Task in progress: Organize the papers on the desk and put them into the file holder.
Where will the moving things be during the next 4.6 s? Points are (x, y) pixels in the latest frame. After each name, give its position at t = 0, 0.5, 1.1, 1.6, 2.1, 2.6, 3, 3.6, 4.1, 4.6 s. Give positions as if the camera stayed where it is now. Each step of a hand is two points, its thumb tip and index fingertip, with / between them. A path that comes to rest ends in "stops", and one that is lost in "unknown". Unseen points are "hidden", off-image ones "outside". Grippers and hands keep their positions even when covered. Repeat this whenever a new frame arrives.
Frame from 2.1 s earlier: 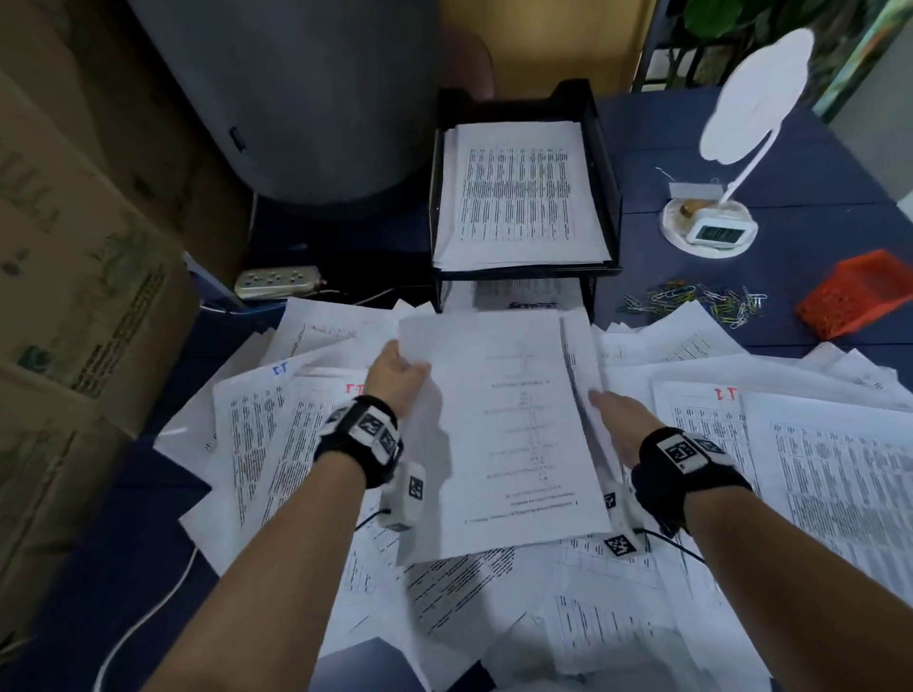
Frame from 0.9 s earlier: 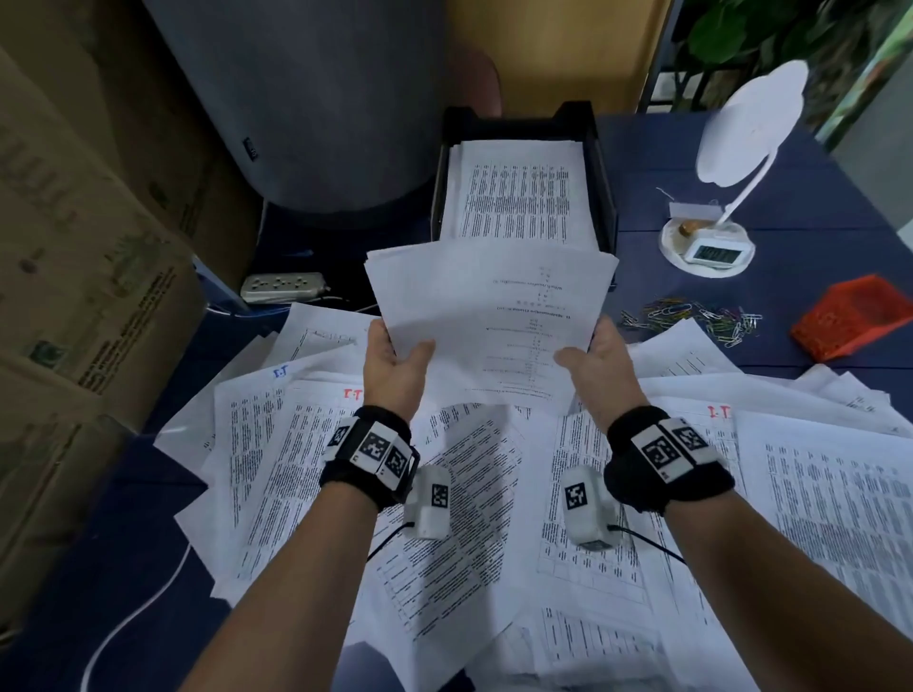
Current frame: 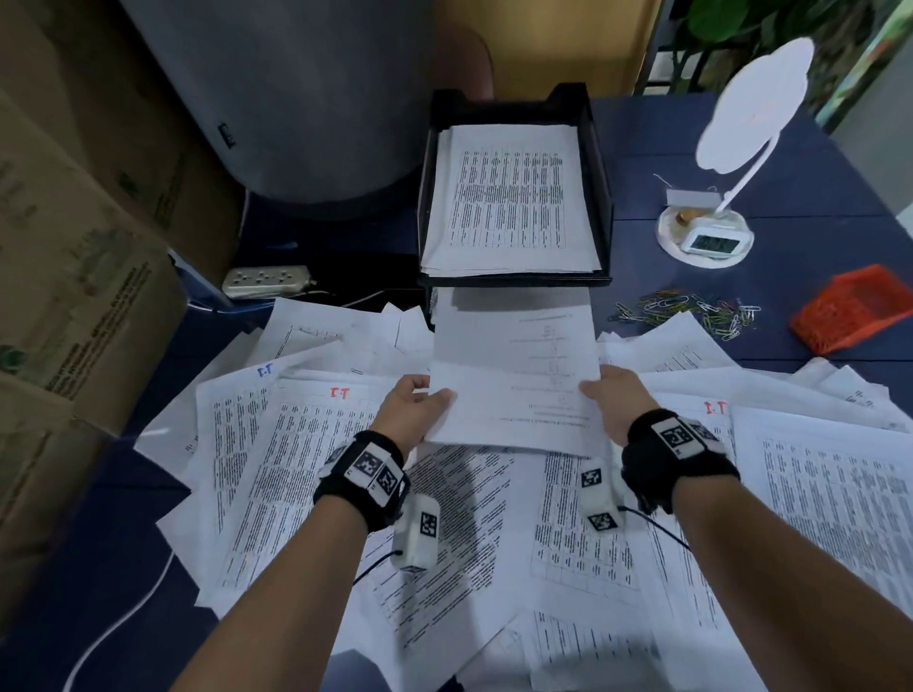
stack of lightly printed sheets: (515, 364) (503, 318) (507, 306) stops
printed sheet with blue IT mark: (449, 535) (449, 535) (449, 535) (443, 511) (458, 473) (456, 306) (464, 330) (523, 439) (518, 444) (552, 417)
printed sheet with red IT mark: (292, 478) (292, 478) (292, 478) (292, 478) (292, 478) (292, 478) (292, 478) (292, 478) (295, 479) (486, 493)
left hand: (447, 390)/(435, 386) (439, 323)/(428, 313) (444, 314)/(441, 312) (459, 404)/(445, 400) (423, 398)/(419, 404) (378, 297)/(368, 260) (389, 322)/(386, 305) (408, 437)/(392, 422) (392, 457)/(389, 422) (511, 415)/(495, 417)
right hand: (582, 388)/(573, 384) (558, 336)/(552, 321) (575, 307)/(570, 306) (553, 372)/(547, 369) (537, 412)/(549, 389) (540, 315)/(552, 318) (534, 357)/(527, 340) (596, 435)/(591, 429) (595, 438)/(601, 424) (593, 441)/(595, 436)

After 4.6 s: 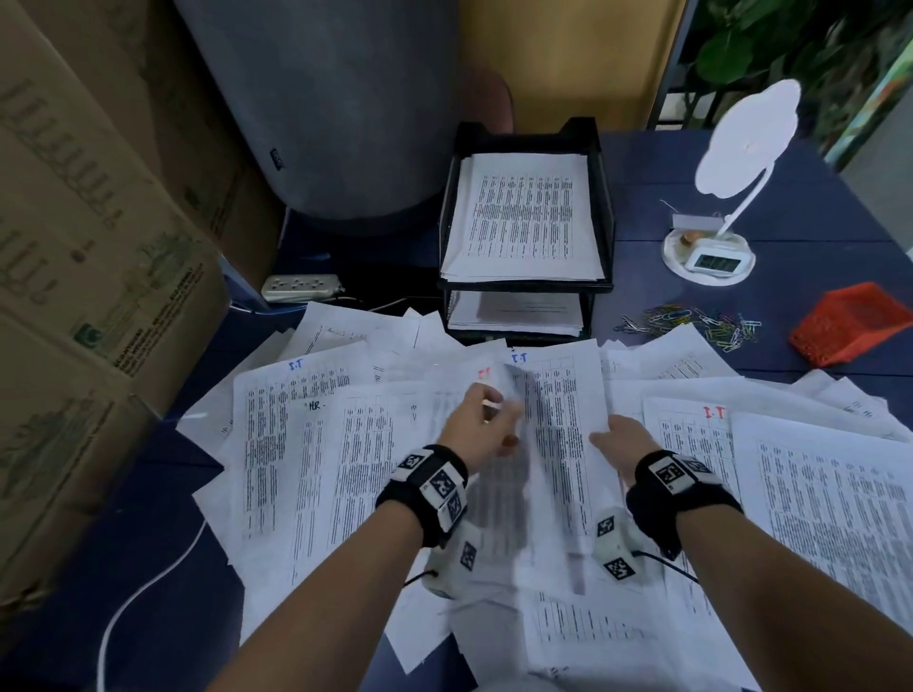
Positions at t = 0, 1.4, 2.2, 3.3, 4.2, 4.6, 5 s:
printed sheet with blue IT mark: (559, 421) (542, 363) (551, 368) hidden hidden hidden hidden
stack of printed table sheets: (371, 464) (381, 453) (388, 297) (535, 427) (526, 298) (538, 322) (536, 326)
left hand: (517, 402)/(502, 406) (368, 426)/(348, 428) (322, 272)/(315, 253) (461, 388)/(412, 374) (454, 309)/(445, 292) (480, 335)/(463, 313) (475, 329)/(469, 319)
right hand: (596, 439)/(598, 436) (595, 433)/(600, 422) (594, 433)/(594, 428) (592, 421)/(582, 406) (592, 311)/(609, 285) (590, 334)/(596, 313) (595, 351)/(598, 322)

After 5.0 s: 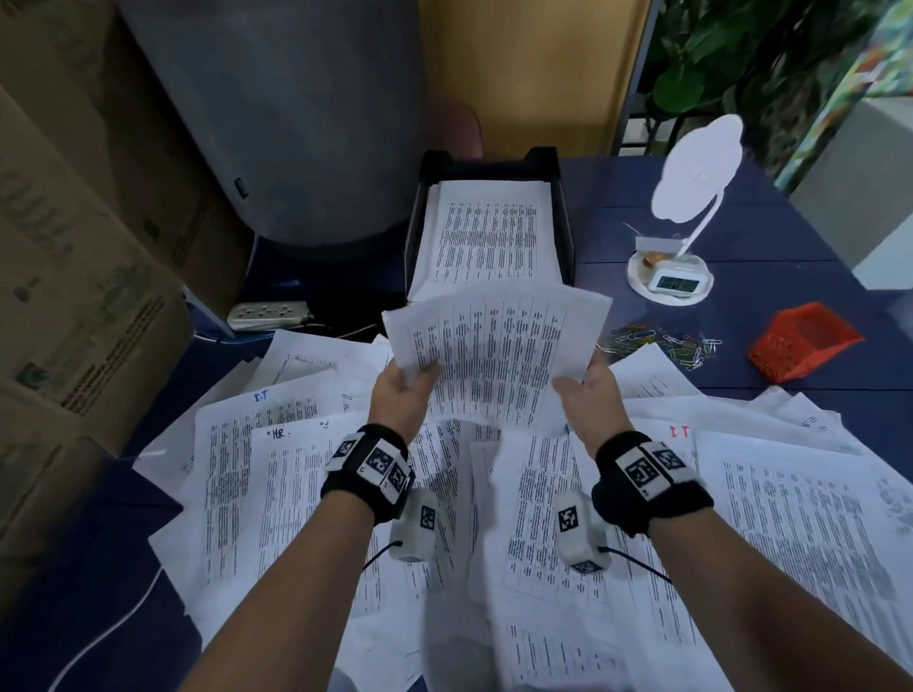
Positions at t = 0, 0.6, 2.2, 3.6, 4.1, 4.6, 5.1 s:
stack of printed table sheets: (495, 357) (474, 449) (482, 338) stops
printed sheets with black IT mark: (799, 528) (799, 528) (799, 528) (794, 541) (713, 513) (590, 508) (551, 500)
left hand: (439, 359)/(433, 348) (424, 431)/(397, 436) (427, 339)/(420, 340) (523, 469)/(528, 444) (521, 451)/(520, 448) (542, 464)/(528, 474) (496, 452)/(489, 457)
right hand: (558, 377)/(560, 349) (552, 464)/(543, 466) (539, 342)/(540, 352) (705, 495)/(718, 486) (649, 467)/(659, 482) (695, 490)/(714, 487) (705, 491)/(723, 477)

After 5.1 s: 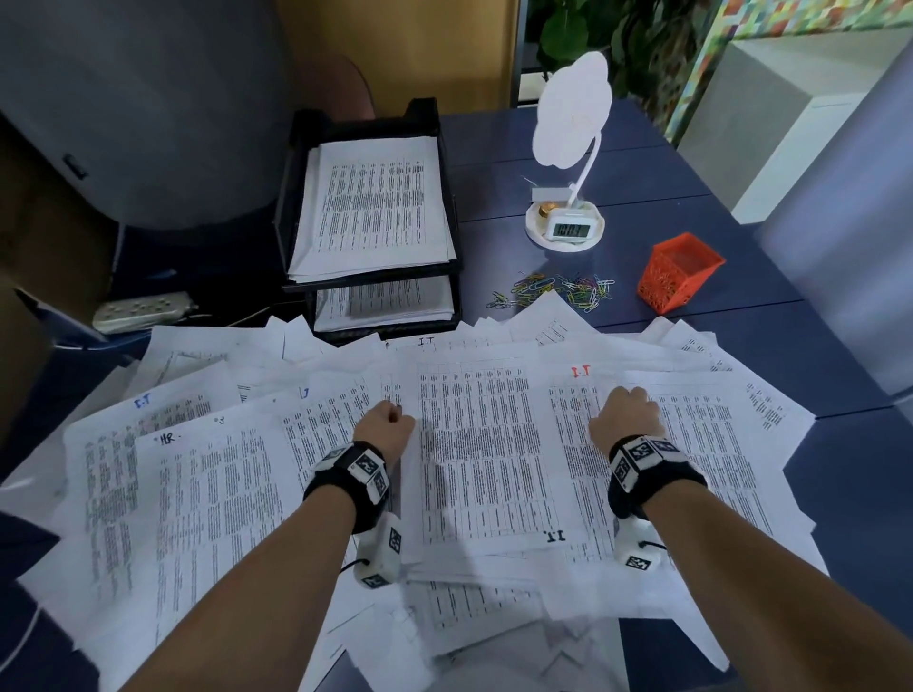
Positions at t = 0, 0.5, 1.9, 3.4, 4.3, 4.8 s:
printed sheets with black IT mark: (478, 457) (473, 450) (476, 440) (420, 340) (406, 415) (368, 367)
sheaf of sheets with red IT mark: (582, 457) (582, 457) (582, 457) (582, 457) (506, 443) (436, 448)
left hand: (405, 419)/(397, 425) (398, 414)/(395, 417) (430, 413)/(404, 388) (368, 342)/(366, 334) (349, 419)/(330, 412) (357, 399)/(334, 408)
right hand: (603, 421)/(619, 406) (594, 392)/(610, 368) (558, 409)/(576, 377) (523, 334)/(511, 321) (480, 375)/(484, 385) (502, 418)/(514, 403)

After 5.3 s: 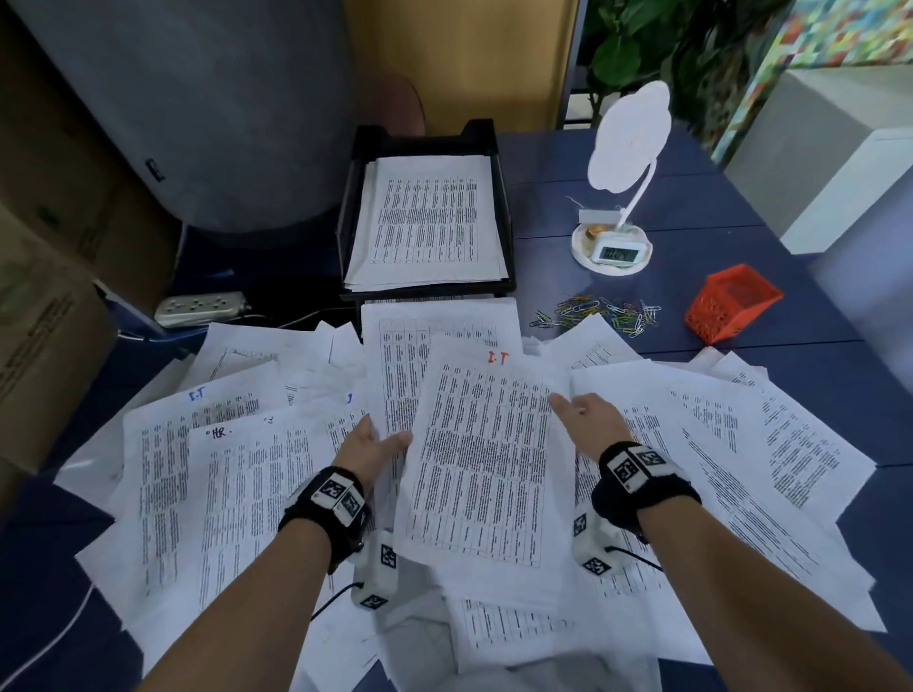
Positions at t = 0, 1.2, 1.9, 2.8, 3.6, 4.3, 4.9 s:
sheaf of sheets with red IT mark: (482, 457) (445, 313) (418, 280) (429, 338) (423, 302) (451, 310) (451, 310)
single printed table sheet: (649, 435) (649, 435) (649, 435) (649, 435) (649, 435) (649, 435) (626, 464)
left hand: (411, 430)/(362, 416) (384, 358)/(377, 340) (374, 302)/(360, 295) (393, 391)/(381, 376) (371, 327)/(367, 326) (502, 401)/(477, 374) (533, 399)/(518, 391)
right hand: (553, 397)/(572, 406) (518, 325)/(522, 335) (510, 354)/(511, 359) (501, 362)/(499, 358) (494, 325)/(488, 323) (607, 419)/(672, 405) (627, 428)/(680, 409)

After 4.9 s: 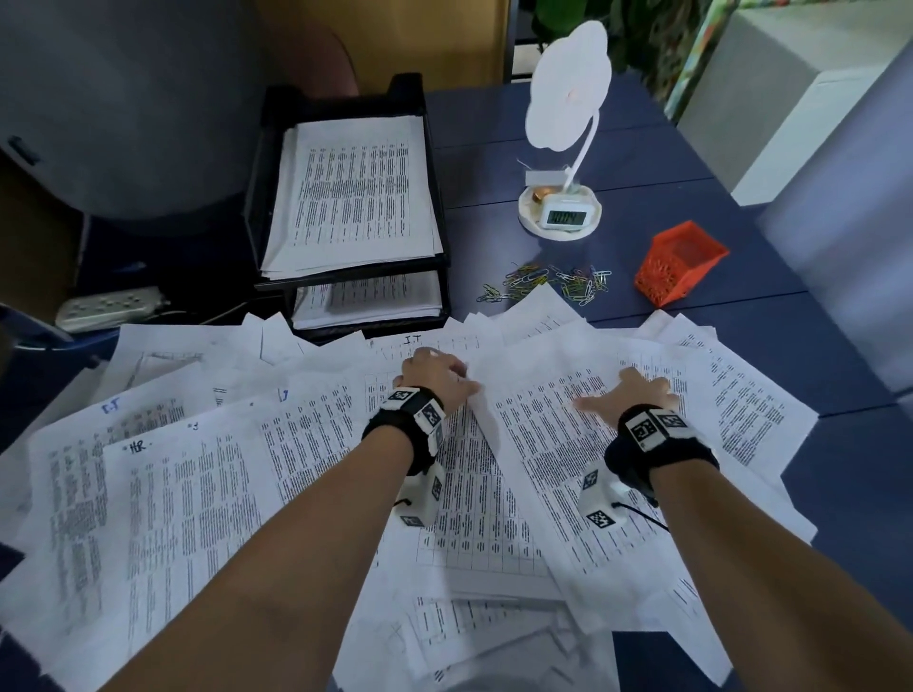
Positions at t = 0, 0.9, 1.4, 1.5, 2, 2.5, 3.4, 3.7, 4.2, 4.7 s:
single printed table sheet: (564, 449) (450, 265) (321, 160) (328, 179) (346, 195) (347, 196) (346, 195) (346, 195) (346, 195) hidden
loose bunch of printed sheets: hidden (470, 471) (470, 471) (470, 471) (470, 471) (470, 471) (470, 471) (481, 459) (459, 333) (310, 217)
left hand: (479, 381)/(465, 372) (389, 346)/(386, 338) (287, 228)/(246, 214) (287, 228)/(263, 218) (350, 277)/(349, 265) (314, 261)/(317, 271) (440, 378)/(430, 346) (429, 368)/(437, 356) (418, 321)/(394, 307) (292, 224)/(281, 212)
right hand: (577, 401)/(630, 377) (535, 239)/(545, 235) (502, 395)/(517, 376) (488, 423)/(519, 388) (543, 417)/(524, 393) (568, 418)/(543, 390) (576, 394)/(631, 363) (576, 398)/(616, 375) (514, 252)/(531, 240) (466, 290)/(463, 274)

